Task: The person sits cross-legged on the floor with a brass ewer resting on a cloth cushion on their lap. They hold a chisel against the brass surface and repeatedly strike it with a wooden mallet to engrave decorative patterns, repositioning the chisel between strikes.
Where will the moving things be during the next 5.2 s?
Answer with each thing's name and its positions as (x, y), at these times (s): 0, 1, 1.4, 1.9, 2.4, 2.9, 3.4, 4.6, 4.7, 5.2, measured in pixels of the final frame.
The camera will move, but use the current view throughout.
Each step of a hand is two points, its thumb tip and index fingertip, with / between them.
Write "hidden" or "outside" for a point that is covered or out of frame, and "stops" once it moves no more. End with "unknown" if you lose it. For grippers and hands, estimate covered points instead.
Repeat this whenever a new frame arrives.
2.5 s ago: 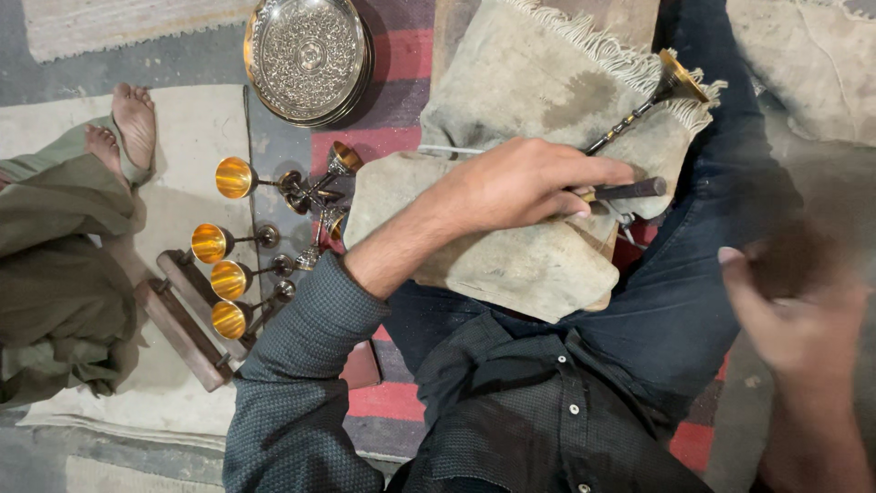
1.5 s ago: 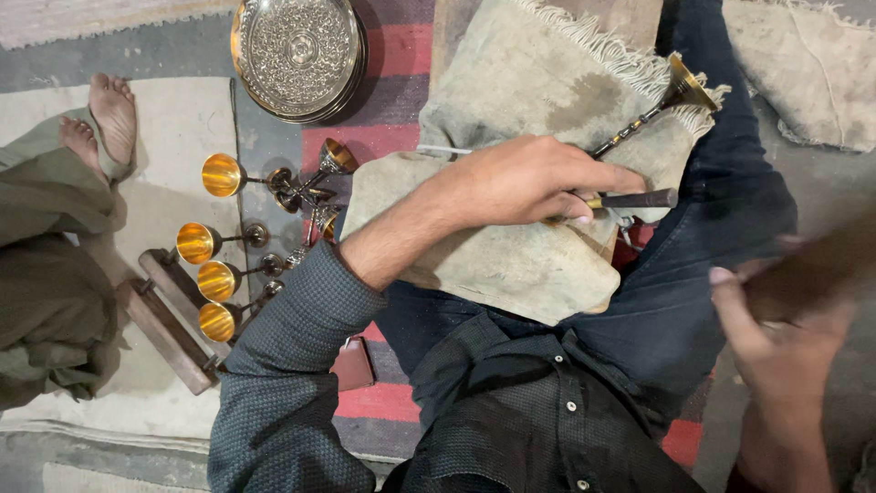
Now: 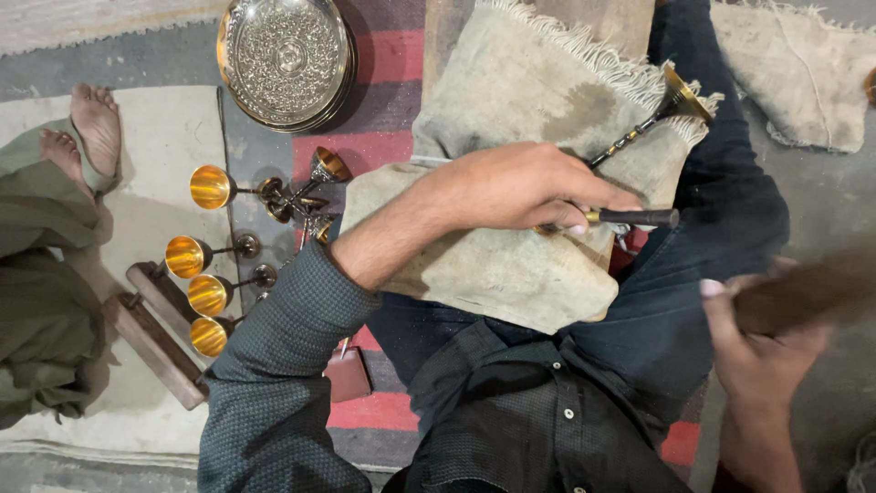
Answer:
wooden mallet stick: (808, 294) (737, 268) (644, 336) (644, 336) (633, 323) (791, 229) (755, 191) (839, 221) (756, 192) (829, 180)
dark-handled chisel: (613, 216) (509, 132) (440, 179) (471, 188) (583, 167) (588, 174) (597, 179) (601, 178) (601, 178) (577, 172)
left hand: (582, 230)/(642, 203) (510, 167)/(518, 114) (451, 214)/(455, 169) (486, 228)/(484, 183) (573, 197)/(599, 140) (576, 205)/(610, 153) (582, 209)/(621, 158) (585, 206)/(622, 157) (585, 202)/(620, 151) (562, 202)/(591, 143)
right hand: (710, 288)/(754, 275) (688, 319)/(742, 281) (679, 319)/(698, 270) (675, 78)/(679, 95) (611, 370)/(656, 321) (739, 291)/(771, 274) (760, 233)/(793, 209) (776, 235)/(795, 228) (777, 238)/(805, 203) (767, 173)/(766, 202)

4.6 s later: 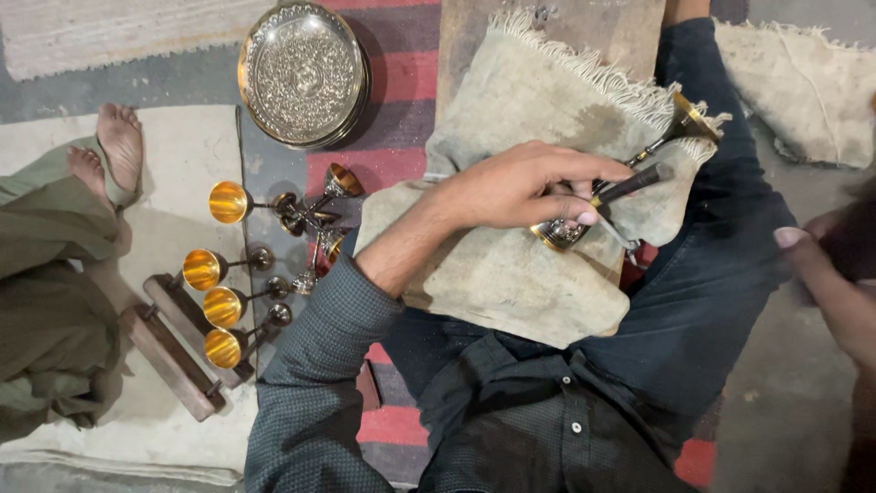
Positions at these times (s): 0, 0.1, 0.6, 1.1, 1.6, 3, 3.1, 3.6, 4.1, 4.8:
wooden mallet stick: (851, 236) (766, 207) (839, 194) (744, 176) (836, 159) (753, 196) (841, 217) (792, 235) (754, 199) (821, 222)
dark-handled chisel: (610, 193) (610, 193) (587, 187) (587, 190) (591, 188) (596, 196) (595, 195) (587, 200) stops
left hand: (594, 220)/(631, 172) (595, 217)/(628, 167) (572, 216)/(600, 158) (575, 217)/(602, 161) (575, 218)/(605, 166) (579, 218)/(616, 181) (577, 217)/(615, 179) (583, 229)/(603, 176) stops
right hand: (787, 249)/(806, 242) (788, 252)/(816, 217) (776, 187)/(776, 216) (773, 197)/(785, 182) (765, 220)/(775, 226) (780, 229)/(798, 216) (783, 233)/(800, 229) (756, 299)/(804, 262) (737, 247)/(755, 266) (756, 256)/(774, 240)

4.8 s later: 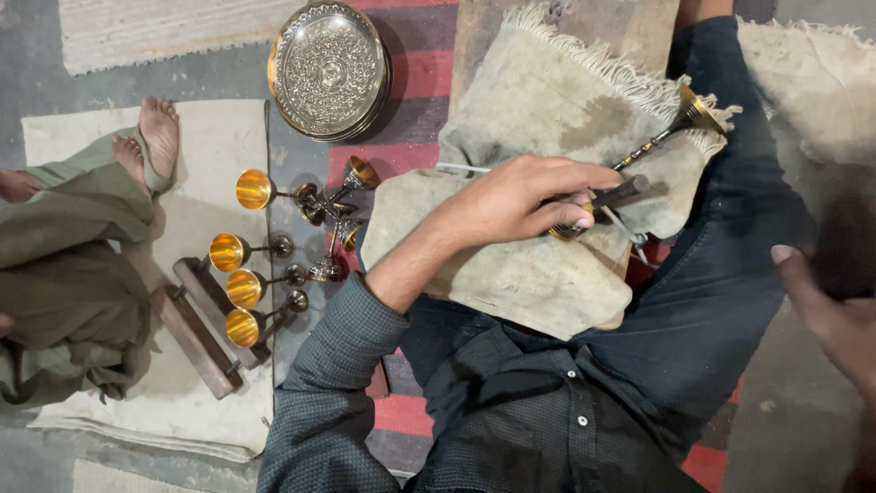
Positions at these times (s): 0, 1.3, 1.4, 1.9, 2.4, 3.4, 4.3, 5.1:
wooden mallet stick: (845, 226) (735, 214) (833, 241) (824, 251) (800, 240) (817, 224) (744, 195) (815, 218)
dark-handled chisel: (602, 199) (618, 197) (619, 196) (619, 198) (618, 198) (624, 188) stops
left hand: (590, 222)/(617, 176) (607, 222)/(643, 174) (607, 222)/(645, 174) (604, 223)/(642, 177) (603, 220)/(644, 179) (608, 215)/(641, 166) (611, 216)/(651, 163) (609, 214)/(649, 164)
right hand: (778, 262)/(798, 246) (749, 281)/(776, 240) (754, 256)/(777, 261) (747, 258)/(767, 265) (749, 266)/(782, 256) (720, 248)/(760, 210) (731, 254)/(768, 222) (734, 242)/(767, 208)

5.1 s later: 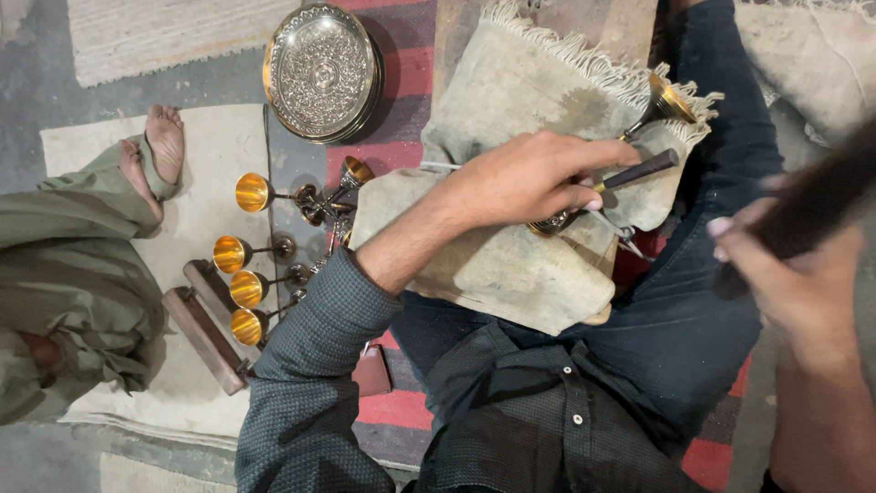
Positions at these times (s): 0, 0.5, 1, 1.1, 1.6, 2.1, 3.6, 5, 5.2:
wooden mallet stick: (814, 205) (727, 183) (783, 173) (817, 205) (824, 202) (830, 205) (825, 229) (799, 107) (805, 95)
dark-handled chisel: (616, 179) (618, 181) (620, 179) (621, 179) (618, 181) (618, 181) (615, 182) (545, 235) (541, 233)
left hand: (600, 207)/(639, 154) (602, 206)/(644, 153) (602, 207)/(646, 157) (602, 206)/(646, 156) (602, 208)/(647, 157) (599, 208)/(643, 160) (600, 209)/(643, 162) (536, 267)/(536, 226) (525, 264)/(529, 227)
right hand: (730, 231)/(765, 195) (722, 230)/(759, 194) (724, 215)/(771, 191) (733, 224)/(779, 186) (734, 209)/(771, 198) (741, 216)/(775, 212) (726, 249)/(764, 235) (711, 131)/(768, 101) (714, 118)/(756, 108)

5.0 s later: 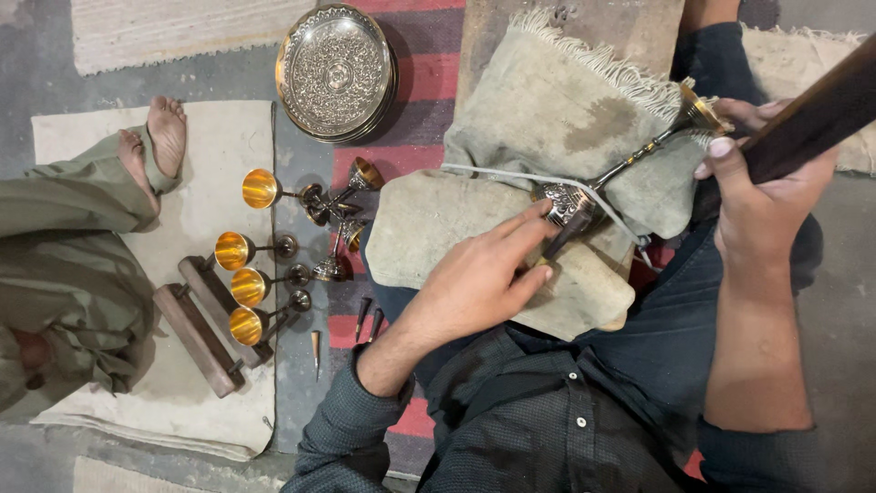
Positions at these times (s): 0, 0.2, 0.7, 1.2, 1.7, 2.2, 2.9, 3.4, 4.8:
wooden mallet stick: (801, 130) (808, 119) (822, 185) (830, 237) (837, 223) (800, 200) (848, 195) (841, 216) (832, 269)
dark-handled chisel: (558, 242) (553, 241) (598, 166) (623, 177) (626, 177) (593, 178) (601, 185) (602, 184) (609, 201)
left hand: (549, 274)/(549, 234) (537, 271)/(541, 234) (600, 205)/(609, 145) (614, 211)/(643, 152) (617, 205)/(648, 154) (586, 210)/(607, 152) (589, 214)/(611, 157) (592, 212)/(615, 157) (600, 230)/(621, 178)
right hand: (716, 149)/(772, 123) (720, 137)/(760, 129) (725, 211)/(770, 205) (750, 236)/(778, 242) (766, 238)/(784, 239) (769, 270)/(822, 227) (784, 221)/(795, 221) (794, 194)/(798, 224) (799, 231)/(809, 248)

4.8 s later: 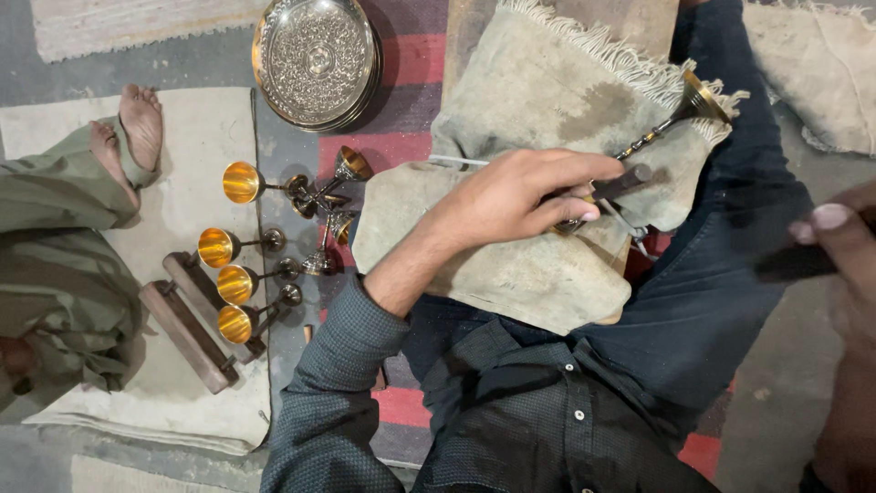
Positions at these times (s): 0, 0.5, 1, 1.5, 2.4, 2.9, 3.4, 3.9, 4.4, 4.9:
wooden mallet stick: (828, 253) (838, 245) (742, 198) (837, 231) (798, 217) (756, 148) (680, 56) (849, 110) (800, 117) (844, 122)
dark-handled chisel: (605, 190) (608, 190) (609, 190) (613, 193) (618, 194) (562, 140) (577, 143) (600, 160) stops
left hand: (596, 220)/(618, 166) (597, 219)/(622, 164) (599, 216)/(631, 165) (594, 214)/(637, 169) (598, 217)/(644, 175) (563, 170)/(577, 115) (582, 182)/(585, 123) (593, 198)/(609, 129) (595, 195)/(614, 129) (597, 199)/(616, 133)
right hand: (796, 215)/(805, 232) (786, 242)/(803, 245) (772, 243)/(792, 240) (769, 255)/(801, 250) (755, 253)/(799, 238) (723, 210)/(774, 162) (685, 111)/(739, 63) (780, 186)/(826, 130) (783, 177)/(797, 167) (793, 165)/(803, 170)

